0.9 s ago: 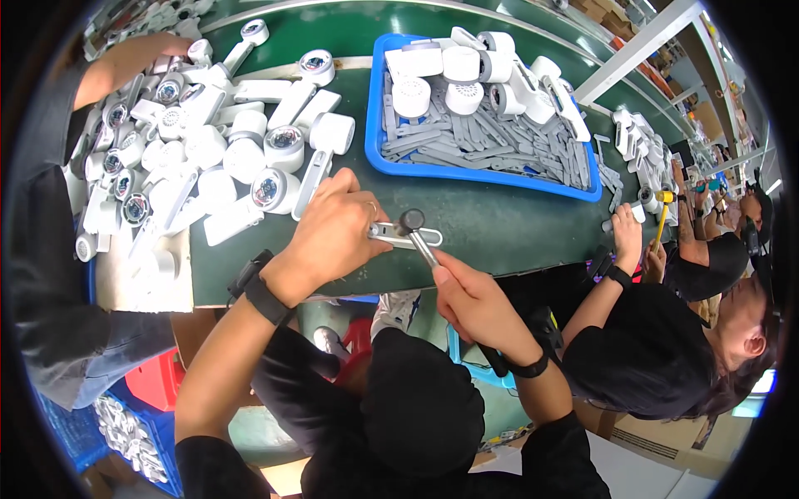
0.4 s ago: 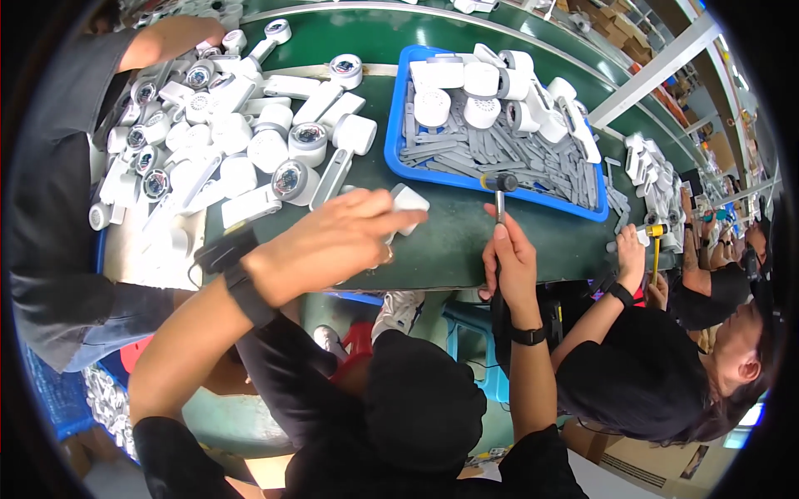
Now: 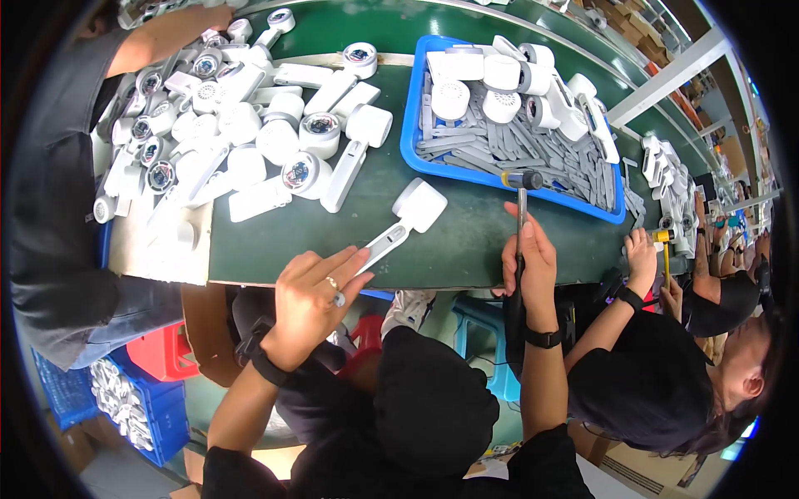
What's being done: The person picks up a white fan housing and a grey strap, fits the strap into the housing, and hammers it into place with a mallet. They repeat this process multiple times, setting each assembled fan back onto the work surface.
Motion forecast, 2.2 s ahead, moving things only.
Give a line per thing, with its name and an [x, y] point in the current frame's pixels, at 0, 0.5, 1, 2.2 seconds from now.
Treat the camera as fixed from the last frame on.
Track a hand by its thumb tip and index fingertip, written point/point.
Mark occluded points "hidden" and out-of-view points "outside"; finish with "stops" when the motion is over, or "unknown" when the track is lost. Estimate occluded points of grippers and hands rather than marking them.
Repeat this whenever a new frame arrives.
white fan housing: [402, 227] [422, 221] [429, 228] [408, 217]
metal-handled mallet: [521, 225] [504, 257] [496, 251] [491, 214]
grey strap: hidden hidden [379, 290] [434, 220]
left hand: [366, 283]/[364, 250] [379, 259]/[370, 230] [406, 269]/[408, 257] [408, 233]/[411, 188]
right hand: [529, 223]/[507, 206] [480, 277]/[474, 268] [467, 271]/[488, 266] [462, 222]/[456, 216]

